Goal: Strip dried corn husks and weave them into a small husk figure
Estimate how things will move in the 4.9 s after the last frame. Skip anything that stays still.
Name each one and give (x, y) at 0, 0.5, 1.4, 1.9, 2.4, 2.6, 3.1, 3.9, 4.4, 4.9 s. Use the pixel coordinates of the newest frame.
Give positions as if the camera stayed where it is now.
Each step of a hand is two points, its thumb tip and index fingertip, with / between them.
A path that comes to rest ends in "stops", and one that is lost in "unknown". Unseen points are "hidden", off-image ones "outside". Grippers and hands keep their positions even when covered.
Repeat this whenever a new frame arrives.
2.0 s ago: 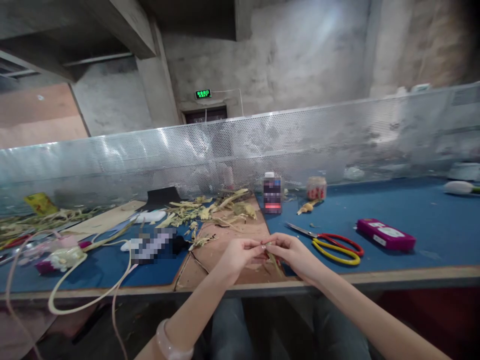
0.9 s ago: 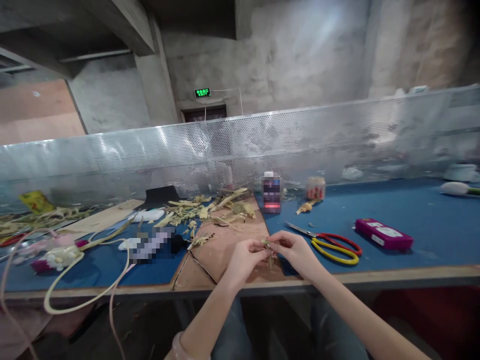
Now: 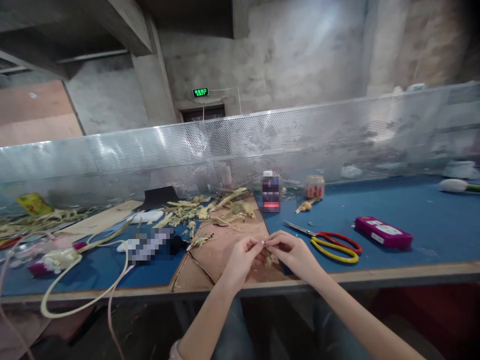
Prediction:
left hand: (265, 242)/(264, 248) (264, 245)/(262, 246) (265, 247)/(260, 248) (265, 248)/(255, 245) (266, 249)/(263, 248) (267, 250)/(263, 248) (263, 252)/(265, 251) (263, 246)/(260, 248) stops
right hand: (269, 247)/(268, 250) (267, 246)/(265, 249) (267, 250)/(261, 247) (267, 250)/(260, 251) (268, 250)/(265, 249) (269, 247)/(266, 248) (268, 250)/(265, 248) (269, 252)/(261, 247) (268, 253)/(262, 250) (270, 251)/(265, 236)

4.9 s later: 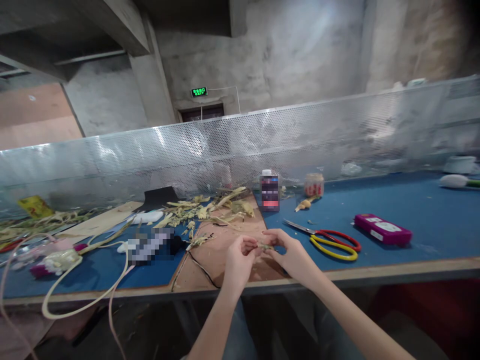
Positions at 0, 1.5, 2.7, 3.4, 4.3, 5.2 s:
small woven husk knot: (260, 243) (267, 257) (252, 266) (249, 250) (251, 241) (251, 247)
husk figure with loose strands: (199, 240) (199, 240) (199, 240) (217, 229) (245, 245) (248, 255)
left hand: (264, 248)/(257, 244) (267, 264)/(267, 258) (191, 239)/(191, 239) (211, 232)/(212, 231) (244, 255)/(244, 243) (247, 259)/(245, 253)
right hand: (269, 250)/(264, 235) (275, 245)/(270, 254) (256, 271)/(267, 287) (255, 255)/(249, 256) (255, 242)/(248, 241) (257, 252)/(251, 256)

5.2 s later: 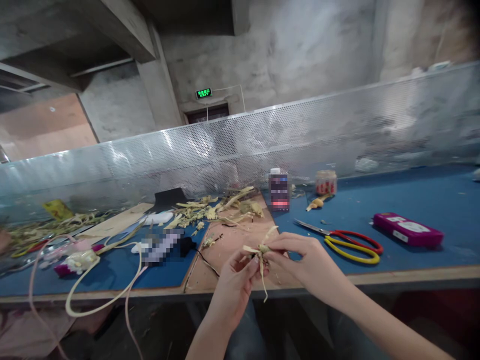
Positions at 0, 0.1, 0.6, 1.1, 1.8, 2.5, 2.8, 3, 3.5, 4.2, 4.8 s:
small woven husk knot: (264, 249) (266, 250) (276, 262) (284, 257) (275, 249) (284, 252) (285, 254) (288, 256) (288, 257) (289, 267) (288, 249)
husk figure with loose strands: (260, 257) (263, 258) (272, 269) (267, 259) (271, 253) (278, 257) (280, 260) (282, 260) (283, 262) (282, 271) (276, 258)
left hand: (260, 261)/(258, 255) (262, 262)/(260, 255) (277, 279)/(271, 261) (267, 267)/(264, 258) (274, 261)/(272, 256) (277, 263)/(281, 260) (280, 265)/(282, 259) (281, 266)/(285, 262) (284, 269)/(286, 262) (287, 278)/(284, 271) (274, 264)/(271, 260)
right hand: (270, 254)/(264, 258) (271, 255)/(265, 258) (280, 268)/(279, 271) (285, 262)/(282, 263) (278, 255)/(275, 258) (290, 260)/(286, 260) (290, 261)/(288, 260) (291, 265)/(289, 261) (291, 265)/(291, 265) (291, 275)/(297, 273) (293, 256)/(297, 258)

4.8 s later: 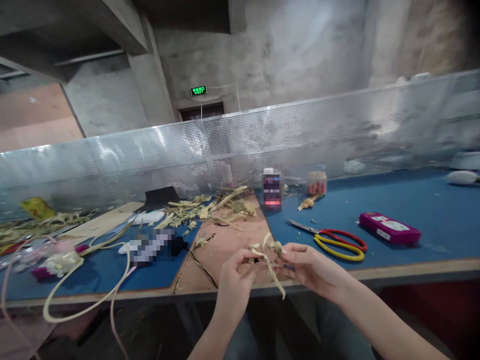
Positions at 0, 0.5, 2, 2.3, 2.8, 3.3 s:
small woven husk knot: (278, 248) (274, 255) (278, 258) (276, 269) (275, 265) (256, 248)
husk figure with loose strands: (266, 257) (267, 258) (246, 254) (247, 252) (248, 249) (267, 254)
left hand: (264, 263)/(262, 260) (265, 266)/(263, 260) (246, 256)/(251, 241) (278, 278)/(279, 268) (281, 274)/(280, 266) (258, 253)/(257, 248)
right hand: (283, 255)/(287, 257) (277, 261)/(277, 260) (283, 265)/(279, 266) (281, 279)/(276, 276) (274, 271)/(275, 274) (331, 240)/(341, 243)

